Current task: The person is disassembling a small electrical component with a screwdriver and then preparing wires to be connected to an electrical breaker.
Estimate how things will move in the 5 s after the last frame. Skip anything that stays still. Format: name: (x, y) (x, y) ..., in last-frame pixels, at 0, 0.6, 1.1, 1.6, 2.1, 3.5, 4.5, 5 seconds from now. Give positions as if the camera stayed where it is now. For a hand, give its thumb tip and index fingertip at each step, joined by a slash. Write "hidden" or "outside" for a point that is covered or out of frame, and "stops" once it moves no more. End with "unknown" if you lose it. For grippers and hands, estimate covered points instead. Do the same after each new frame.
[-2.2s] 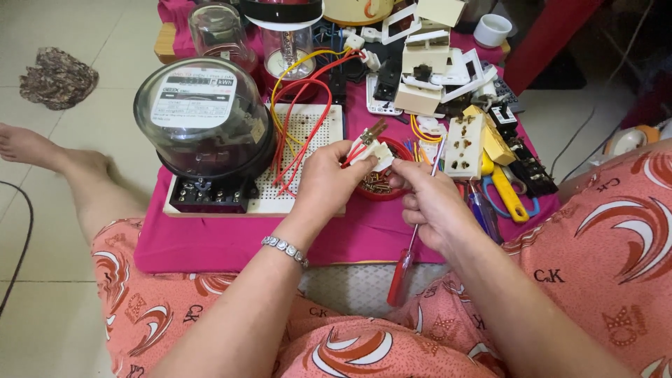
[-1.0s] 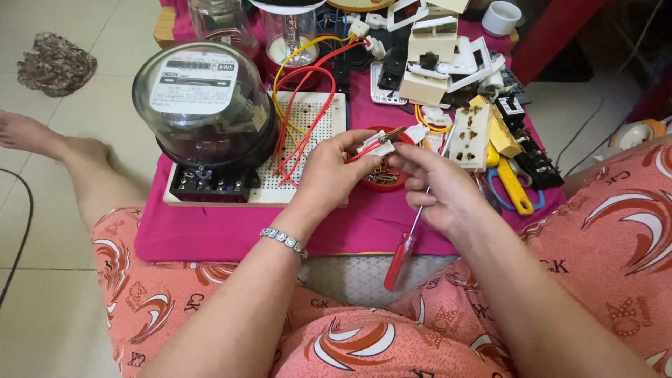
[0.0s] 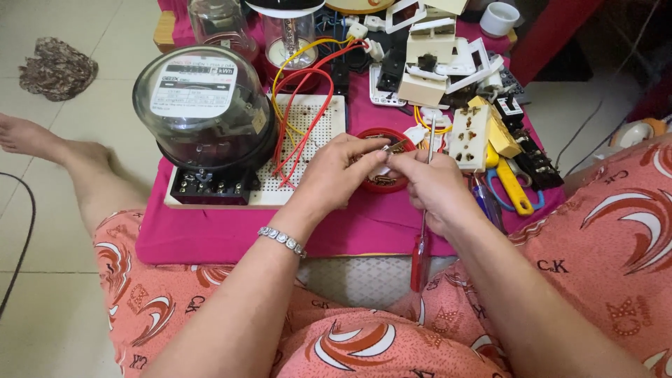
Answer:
red-handled screwdriver: (425, 207) (421, 205) (427, 207) (437, 192) (424, 241) (407, 203) (391, 192) (392, 192)
white plug casing half: (382, 166) (389, 156) (394, 148) (429, 119) (431, 124) stops
red wire: (304, 133) (301, 131) (298, 132) (292, 129) (291, 130) (284, 117) stops
brass plug prong: (395, 146) (377, 134) (363, 125) (338, 126) (338, 125) (328, 102) (340, 105) (341, 106)
brass plug prong: hidden hidden (370, 158) (329, 141) (328, 132) (353, 109) (354, 126) (354, 127)
left hand: (383, 158)/(385, 143) (394, 151)/(397, 149) (360, 128)/(368, 137) (341, 138)/(340, 123) (343, 139)/(340, 122) (332, 113)/(327, 101) (331, 122)/(339, 104) (331, 123)/(339, 107)
right hand: (386, 162)/(392, 169) (389, 167)/(391, 170) (401, 149)/(408, 156) (437, 129)/(439, 131) (414, 160)/(393, 185) (395, 208)/(395, 183) (399, 194)/(391, 176) (406, 187)/(387, 176)

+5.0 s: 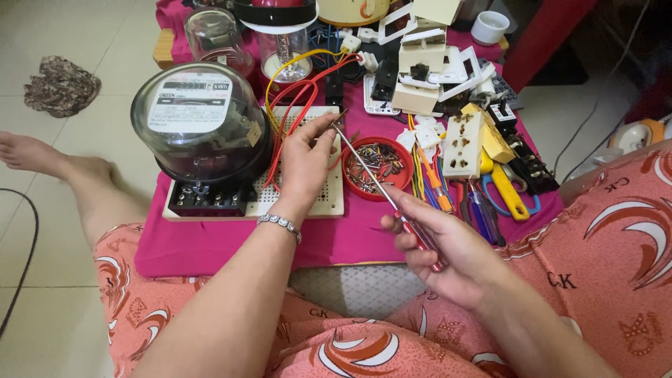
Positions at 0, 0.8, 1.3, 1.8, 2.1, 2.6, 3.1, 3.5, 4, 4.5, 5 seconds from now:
red-handled screwdriver: (391, 202) (393, 199) (393, 200) (399, 201) (390, 198) (388, 207) (387, 208) (385, 206) (391, 207) (396, 210) (399, 213)
right hand: (404, 197)/(386, 186) (393, 210)/(389, 186) (398, 205)/(391, 187) (395, 213)/(392, 179) (395, 201)/(389, 187) (393, 210)/(382, 197) (396, 212)/(376, 192) (389, 214)/(374, 189) (389, 215)/(379, 190) (389, 218)/(383, 181) (398, 218)/(394, 202)

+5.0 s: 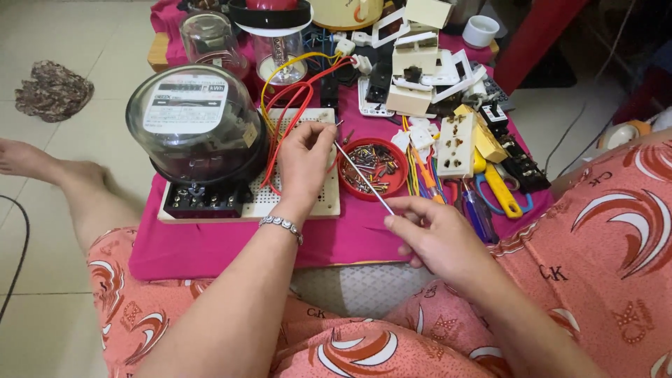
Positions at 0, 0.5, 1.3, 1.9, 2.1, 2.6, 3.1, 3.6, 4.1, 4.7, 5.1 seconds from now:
red-handled screwdriver: (393, 215) (390, 223) (397, 234) (399, 235) (396, 238) (398, 243) (395, 250) (403, 243) stops
brass plug prong: (337, 125) (352, 133) (349, 148) (354, 150) (354, 149) (358, 149) (365, 150) stops
left hand: (332, 132)/(336, 133) (340, 140)/(348, 135) (342, 153)/(350, 150) (342, 154)/(352, 151) (341, 155)/(351, 149) (346, 156)/(356, 150) (351, 160)/(360, 153) stops
right hand: (391, 220)/(388, 205) (383, 231)/(377, 232) (382, 222)/(379, 232) (392, 218)/(381, 224) (388, 220)/(381, 219) (385, 219)/(376, 226) (383, 225)/(381, 228) (389, 215)/(381, 222) (390, 213)/(385, 219) (387, 217)/(384, 222) (389, 208)/(384, 221)

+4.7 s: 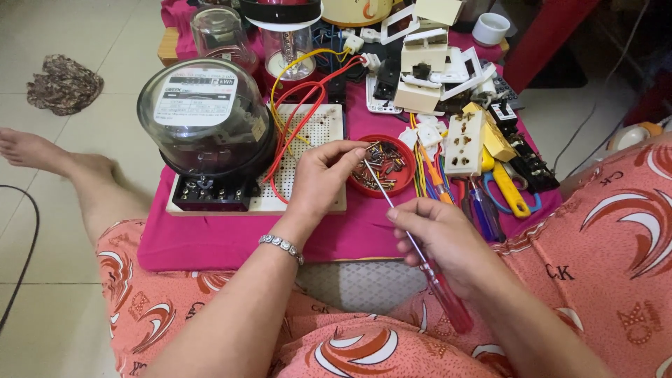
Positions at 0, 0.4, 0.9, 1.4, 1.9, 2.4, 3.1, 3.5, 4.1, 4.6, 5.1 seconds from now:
left hand: (363, 153)/(368, 145) (360, 152)/(367, 145) (360, 153)/(367, 145) (361, 152)/(366, 145) (357, 152)/(365, 149) (359, 150)/(365, 143) (361, 153)/(367, 138) (362, 157)/(369, 142) (361, 157)/(370, 145) (364, 161)/(370, 146) (363, 168)/(371, 151)
right hand: (394, 214)/(391, 220) (396, 206)/(390, 218) (395, 206)/(391, 220) (389, 206)/(380, 210) (395, 205)/(371, 206) (400, 200)/(375, 202) (388, 198)/(376, 193) (395, 190)/(374, 193) (406, 193)/(381, 193) (390, 197)/(379, 198) (386, 199)/(379, 196)

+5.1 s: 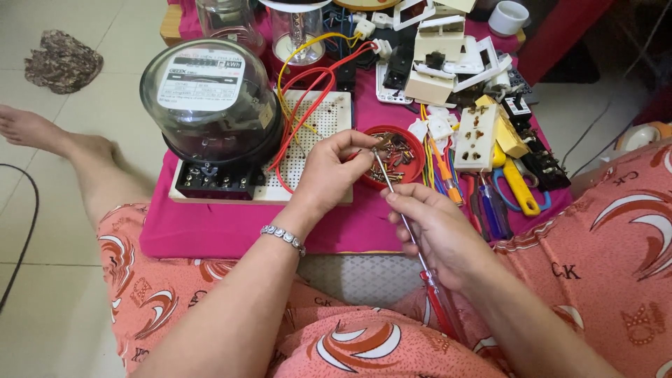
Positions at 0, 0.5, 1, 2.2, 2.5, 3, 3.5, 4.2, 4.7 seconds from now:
red-handled screwdriver: (415, 242) (416, 244) (415, 248) (420, 248) (418, 252) (420, 255) (427, 251) (426, 243) (403, 247)
left hand: (369, 161)/(378, 144) (368, 163)/(378, 148) (368, 164)/(377, 149) (372, 167)/(379, 151) (373, 170)/(382, 155) (373, 170)/(383, 154) (386, 162)/(396, 146) (346, 152)/(346, 147) (339, 138)/(348, 139)
right hand: (391, 193)/(385, 190) (397, 191)/(381, 192) (388, 196)/(384, 196) (401, 187)/(379, 192) (393, 193)/(381, 198) (398, 192)/(381, 201) (402, 202)/(393, 213) (404, 207)/(398, 204) (383, 232)/(378, 208)

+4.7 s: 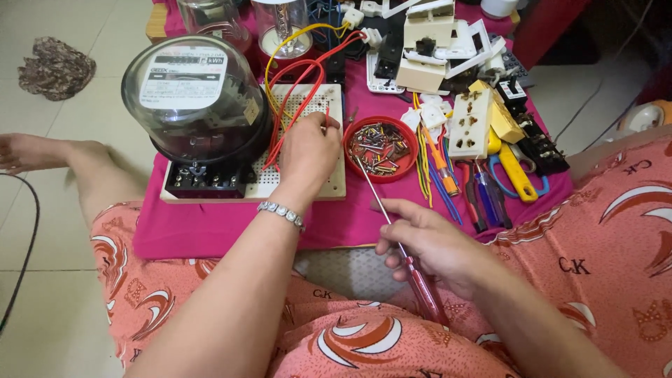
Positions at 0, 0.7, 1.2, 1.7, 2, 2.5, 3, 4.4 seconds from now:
red-handled screwdriver: (400, 243) (407, 206) (411, 198) (396, 193) stops
brass plug prong: (353, 112) (360, 104) (361, 100) (342, 92) (342, 96) (344, 100) stops
left hand: (331, 133)/(341, 134) (359, 130)/(343, 123) (356, 114)/(354, 106) (334, 114)/(335, 97) (335, 116)/(331, 104) (336, 118)/(335, 109) (335, 118)/(335, 110) (339, 113)/(339, 109)
right hand: (379, 228)/(374, 204) (394, 208)/(389, 191) (400, 200)/(394, 181) (391, 195)/(390, 164) (395, 199)/(388, 171) (394, 202)/(388, 173) (397, 196)/(389, 169) (401, 189)/(390, 172)

